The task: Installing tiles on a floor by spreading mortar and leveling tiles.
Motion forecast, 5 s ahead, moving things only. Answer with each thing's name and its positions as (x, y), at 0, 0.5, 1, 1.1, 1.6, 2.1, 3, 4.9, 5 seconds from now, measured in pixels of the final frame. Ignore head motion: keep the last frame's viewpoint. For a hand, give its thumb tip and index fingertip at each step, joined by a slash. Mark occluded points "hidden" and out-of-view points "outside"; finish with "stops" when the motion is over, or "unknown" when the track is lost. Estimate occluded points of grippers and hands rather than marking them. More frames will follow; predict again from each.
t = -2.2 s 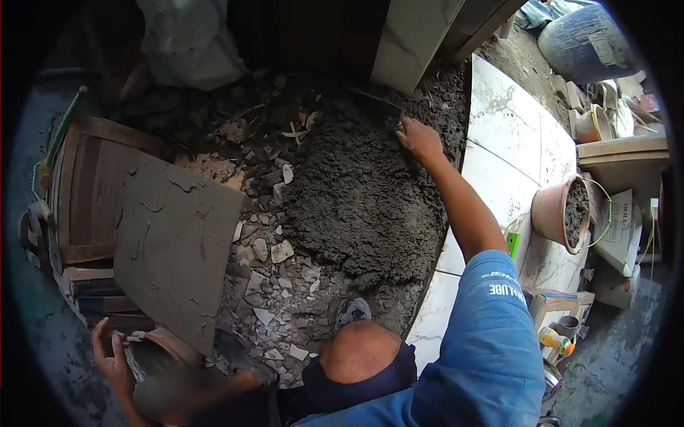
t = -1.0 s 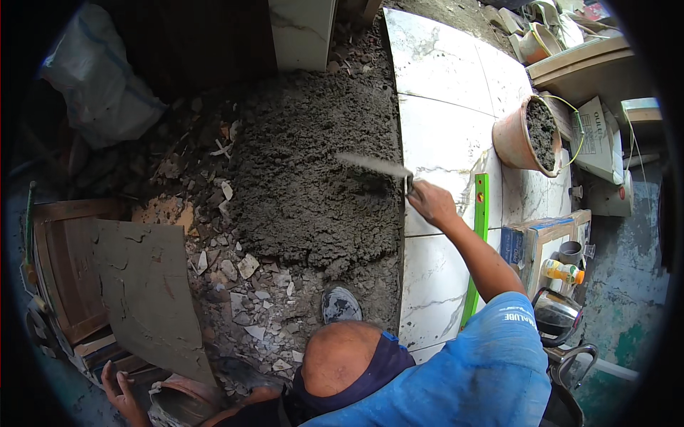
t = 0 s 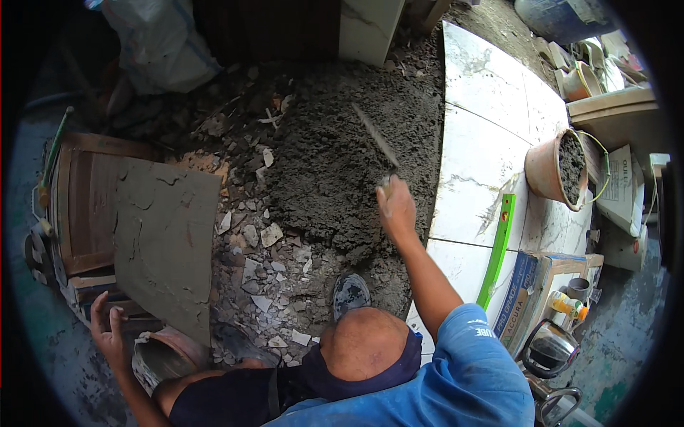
steel trowel with wooden handle: (379, 142) (373, 179) (337, 204) (366, 208) (344, 207) (366, 209) (371, 138) (374, 189) (377, 188)
left hand: (111, 308)/(105, 293) (105, 326)/(100, 311) (105, 300)/(101, 284) (105, 297)/(102, 282) (106, 280)/(103, 264) (104, 287)/(100, 271) (110, 304)/(104, 287) (218, 302)/(189, 254) (217, 298)/(188, 249)
right hand: (381, 189)/(390, 181) (385, 224)/(395, 207) (337, 250)/(340, 247) (355, 248)/(358, 251) (338, 250)/(344, 254) (370, 255)/(373, 256) (382, 177)/(391, 164) (377, 227)/(386, 236) (380, 226)/(388, 236)

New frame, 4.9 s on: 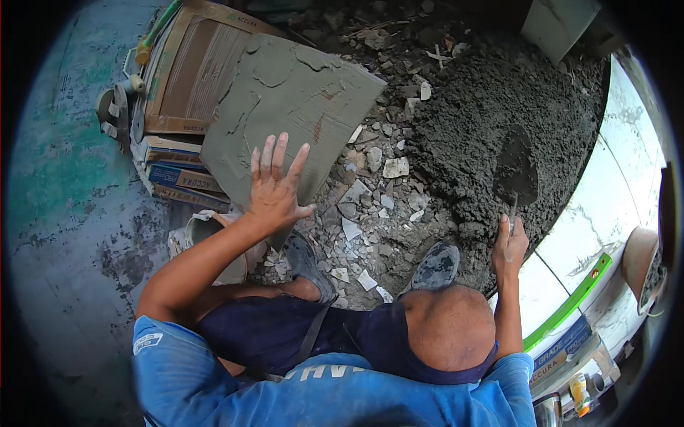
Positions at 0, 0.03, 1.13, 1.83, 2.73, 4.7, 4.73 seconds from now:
steel trowel with wooden handle: (516, 176) (519, 177) (530, 171) (474, 176) (479, 199) (620, 301) (618, 306)
left hand: (310, 210)/(307, 148) (312, 206)/(309, 143) (243, 153)/(226, 87) (250, 196)/(196, 124) (269, 201)/(276, 199) (183, 144)/(191, 131) (184, 139)/(192, 126)
right hand: (503, 214)/(503, 227) (506, 215)/(505, 228) (515, 209)/(509, 224) (477, 206)/(477, 219) (497, 216)/(493, 229) (614, 301)/(605, 305) (606, 309)/(597, 312)

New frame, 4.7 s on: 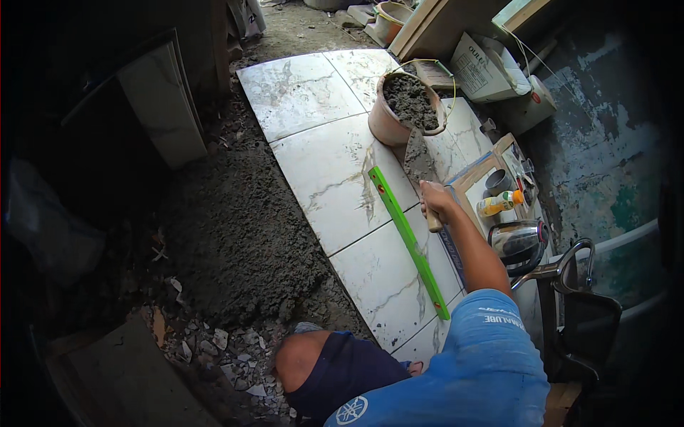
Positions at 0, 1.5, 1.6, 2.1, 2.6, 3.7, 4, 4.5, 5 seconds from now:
steel trowel with wooden handle: (420, 163) (421, 132) stops
white marble-look tile with mortar-coated back: (128, 379) (128, 379) (128, 379) (154, 395) outside outside hidden outside outside
left hand: outside outside outside/(129, 426) (130, 397)/(133, 395) outside unknown
right hand: (420, 177)/(420, 187) (321, 156)/(323, 143) (260, 262)/(261, 255) (197, 356)/(196, 357) (197, 364)/(195, 368) (153, 390)/(150, 396) (116, 381)/(122, 376) unknown

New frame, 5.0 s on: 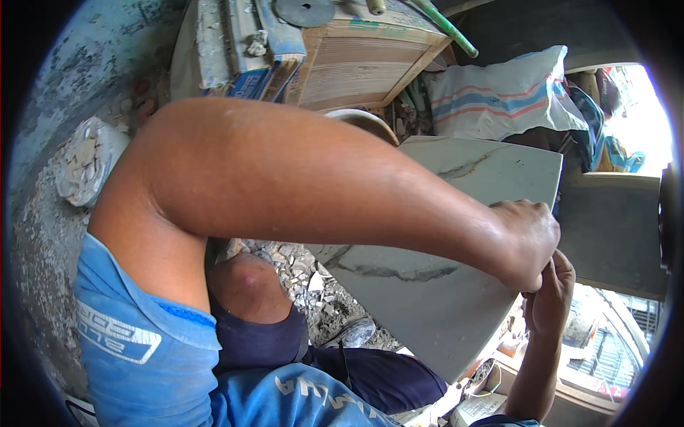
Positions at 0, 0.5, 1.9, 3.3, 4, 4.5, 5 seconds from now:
white marble-look tile with mortar-coated back: (444, 251) (444, 242) (441, 288) (441, 286) (439, 284) (441, 286) (452, 286)
left hand: (526, 279)/(515, 254) (362, 173)/(344, 174) (421, 236)/(418, 233) (423, 226)/(419, 223) (423, 226)/(420, 223) (426, 268)/(445, 257) (428, 263)/(442, 252)
right hand: (548, 248)/(531, 255) (519, 277)/(513, 293) (438, 321)/(431, 323) (437, 320)/(432, 323) (434, 294)/(444, 297) (452, 286)/(464, 289) (443, 276)/(455, 276)

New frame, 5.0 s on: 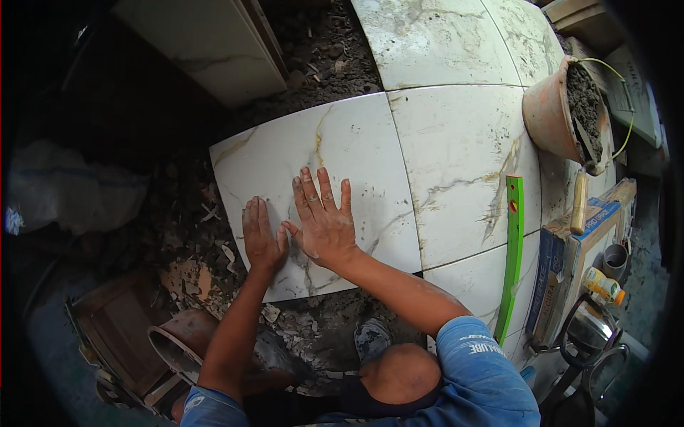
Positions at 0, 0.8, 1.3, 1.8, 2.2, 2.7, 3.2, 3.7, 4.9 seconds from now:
green spirit level: (513, 258) (513, 258) (513, 258) (513, 258) (513, 258) (513, 258) (513, 258) (513, 259) (332, 106)
left hand: (281, 227)/(260, 202) (282, 223)/(264, 203) (276, 230)/(261, 208) (268, 232)/(256, 211) (266, 235)/(252, 214) (271, 227)/(257, 207) (221, 306)/(213, 285) (129, 368)/(127, 363) (181, 357)/(172, 344)
right hand: (290, 226)/(301, 182) (273, 203)/(285, 159) (285, 211)/(301, 170) (274, 225)/(281, 187) (258, 212)/(265, 174) (334, 255)/(341, 228) (415, 303)/(418, 304) (519, 228)/(551, 223) (317, 113)/(304, 103)

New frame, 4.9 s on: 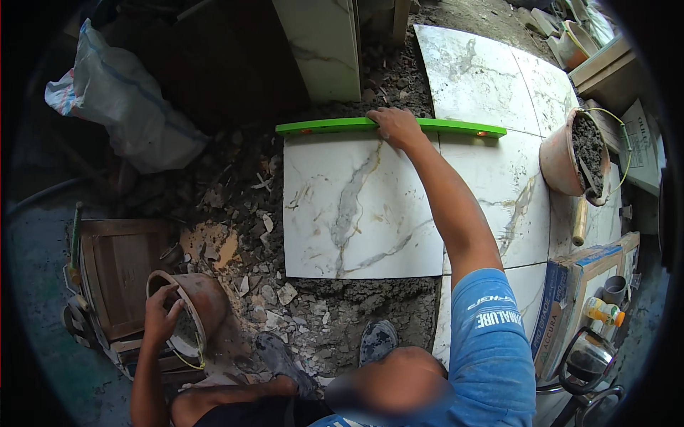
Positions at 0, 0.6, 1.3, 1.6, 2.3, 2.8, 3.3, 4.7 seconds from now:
green spirit level: (391, 125) (393, 126) (395, 137) (396, 140) (419, 140) (421, 140) hidden (415, 126)
left hand: (181, 305)/(176, 289) (262, 150)/(249, 136) (281, 136)/(276, 142) (281, 135)/(277, 138) (301, 134)/(287, 135) (298, 133)/(288, 135) (291, 157)/(278, 154) (310, 217)/(297, 175)
right hand: (380, 125)/(371, 116) (495, 145)/(511, 139) (493, 145)/(508, 145) (495, 144)/(513, 141) (508, 140)/(529, 146) (508, 140)/(529, 148) unknown

